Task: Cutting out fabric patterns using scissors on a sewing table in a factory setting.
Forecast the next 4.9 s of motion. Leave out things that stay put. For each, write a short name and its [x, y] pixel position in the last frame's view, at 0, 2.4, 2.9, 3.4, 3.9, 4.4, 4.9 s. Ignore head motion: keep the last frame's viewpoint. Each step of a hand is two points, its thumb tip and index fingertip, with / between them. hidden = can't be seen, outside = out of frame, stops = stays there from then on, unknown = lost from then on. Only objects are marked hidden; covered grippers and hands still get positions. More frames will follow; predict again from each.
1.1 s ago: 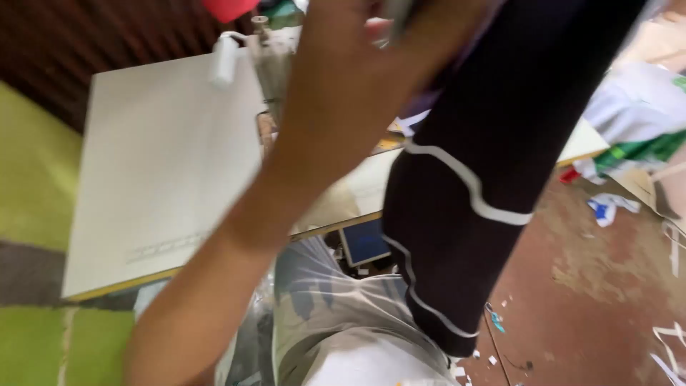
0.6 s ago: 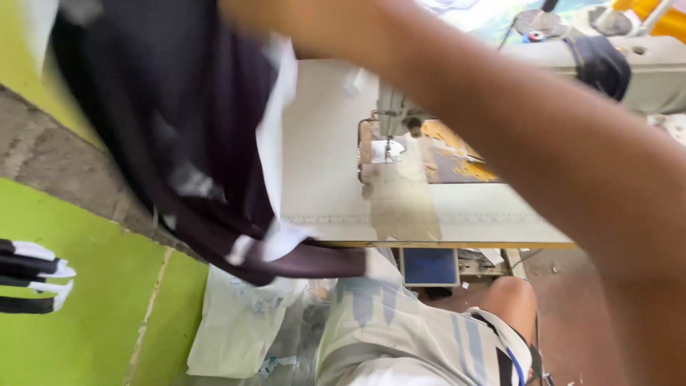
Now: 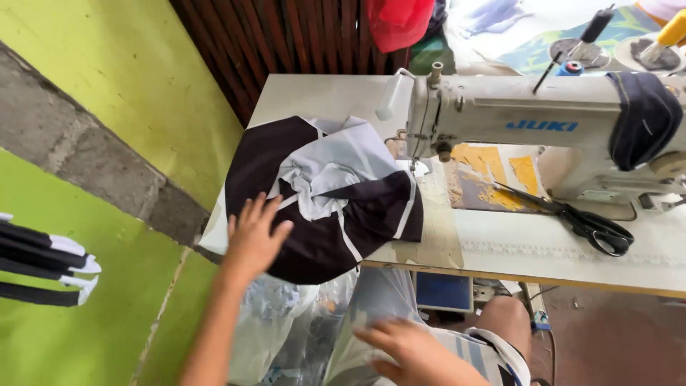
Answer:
black and white striped shirt: [322, 198] [312, 171] [312, 171] [312, 171] [312, 171] [312, 179] [330, 179]
right hand: [370, 362]/[353, 329] [428, 329]/[423, 326] [429, 330]/[426, 326] [432, 329]/[428, 322] [416, 243]/[418, 236] [429, 173]/[428, 178] [437, 201]/[443, 196]

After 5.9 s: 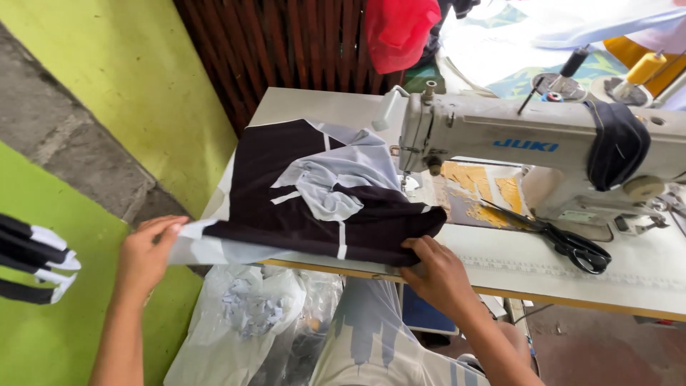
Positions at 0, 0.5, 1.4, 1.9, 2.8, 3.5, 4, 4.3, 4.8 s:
black and white striped shirt: [319, 202] [315, 217] [260, 153] [211, 54] [306, 164] [319, 172] [300, 183] [313, 186] [336, 199]
left hand: [174, 229]/[185, 222] [250, 252]/[245, 227] [204, 176]/[197, 160] outside [334, 278]/[333, 262] [279, 239]/[279, 242] [257, 214]/[234, 203] [310, 226]/[290, 213] [266, 254]/[249, 245]
right hand: [406, 268]/[407, 247] [444, 240]/[430, 226] [247, 51]/[240, 48] outside [382, 50]/[376, 57] [347, 45]/[349, 55] [323, 101]/[315, 98] [360, 126]/[347, 112] [373, 116]/[367, 112]

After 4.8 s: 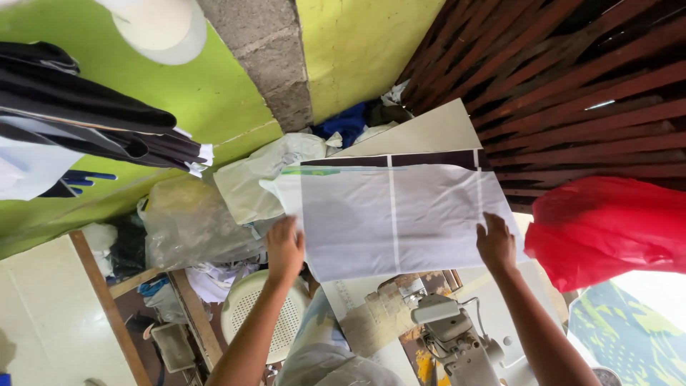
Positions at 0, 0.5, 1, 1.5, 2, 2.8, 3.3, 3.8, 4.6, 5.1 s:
left hand: [302, 232]/[300, 218] [284, 178]/[286, 174] [283, 177]/[283, 176] [281, 185]/[281, 181] [285, 180]/[287, 172] [288, 176]/[286, 163] [331, 205]/[332, 180] [344, 225]/[343, 200] stops
right hand: [479, 224]/[485, 212] [494, 186]/[497, 173] [496, 181]/[499, 177] [502, 181]/[507, 183] [504, 176]/[503, 170] [505, 177]/[513, 159] [467, 224]/[481, 211] [483, 187]/[490, 174] [489, 179]/[491, 169] [492, 168]/[493, 168]

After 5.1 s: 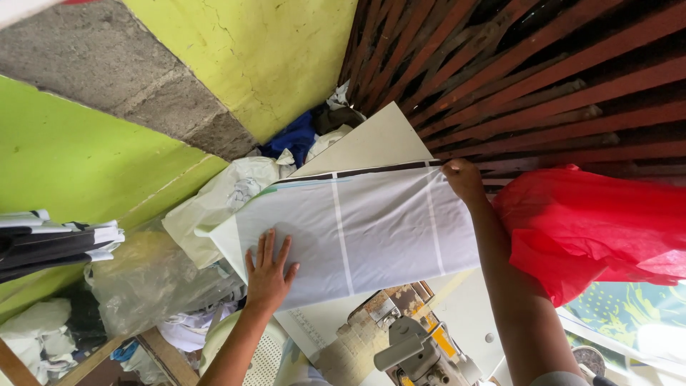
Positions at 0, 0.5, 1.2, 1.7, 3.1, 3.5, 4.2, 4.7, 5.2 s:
black and white striped shirt: [345, 234] [343, 235] [351, 239] [351, 239] [346, 241] [353, 243] [361, 241] stops
left hand: [298, 265]/[289, 238] [298, 266]/[288, 239] [300, 242]/[289, 216] [275, 192]/[272, 163] [253, 197]/[252, 192] [260, 188]/[262, 185] [275, 179]/[275, 182] [287, 169]/[286, 167] [327, 258]/[321, 234]
right hand: [441, 168]/[443, 167] [448, 163]/[455, 158] [425, 212]/[437, 191] [416, 205]/[431, 183] [438, 218]/[455, 201] [450, 245]/[467, 228] [457, 252]/[475, 237] [451, 256]/[471, 240] [490, 282]/[498, 275]

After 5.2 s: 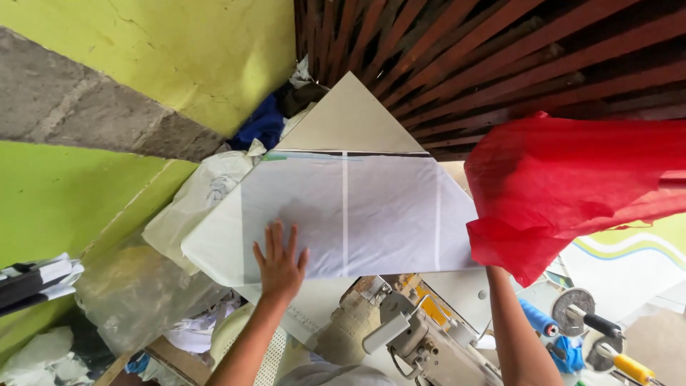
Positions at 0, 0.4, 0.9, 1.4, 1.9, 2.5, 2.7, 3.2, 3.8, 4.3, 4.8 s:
black and white striped shirt: [343, 217] [341, 211] [341, 210] [340, 211] [340, 212] [354, 203] [356, 204] [345, 216] [345, 224] stops
left hand: [304, 246]/[293, 222] [310, 254]/[297, 229] [309, 254]/[297, 229] [310, 254]/[298, 229] [312, 253]/[299, 229] [313, 262]/[300, 237] [311, 264]/[297, 239] [293, 289]/[283, 262] [287, 296]/[286, 270] [274, 377]/[262, 355] outside
right hand: [477, 239]/[484, 231] [461, 227]/[467, 218] [461, 205]/[469, 208] [438, 205]/[441, 196] [423, 225]/[431, 206] [452, 218]/[458, 197] [453, 216]/[463, 196] [433, 311]/[443, 289] outside outside outside

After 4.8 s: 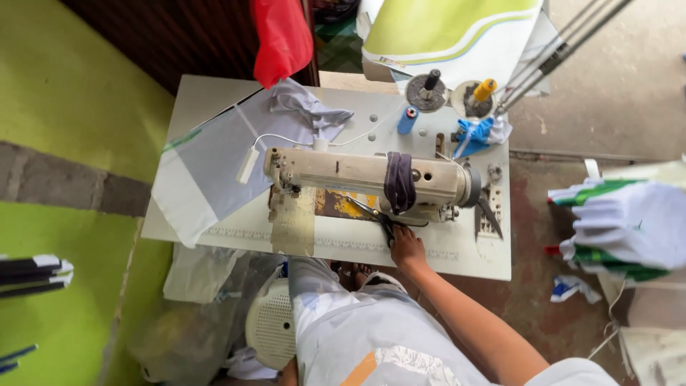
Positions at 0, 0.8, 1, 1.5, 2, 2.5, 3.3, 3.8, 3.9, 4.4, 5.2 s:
black scissors: [384, 220] [382, 250] [356, 253] [258, 253] [230, 249] [222, 243] [226, 245] [210, 234] [210, 234] [203, 226] [199, 220]
cream perforated plastic stool: [272, 324] [261, 332] [252, 326] [185, 310] hidden hidden hidden hidden hidden hidden hidden
left hand: [289, 341]/[287, 333] [275, 319]/[269, 310] [238, 286]/[231, 280] [195, 221]/[188, 206] [201, 228]/[190, 212] stops
right hand: [394, 241]/[394, 226] [381, 265]/[392, 263] [358, 270]/[369, 271] [253, 263]/[268, 271] [219, 261]/[242, 270] [212, 255]/[230, 261] [216, 258]/[236, 265] [191, 249]/[218, 258] [189, 249]/[218, 258] [185, 242]/[212, 250] [183, 234]/[207, 243]

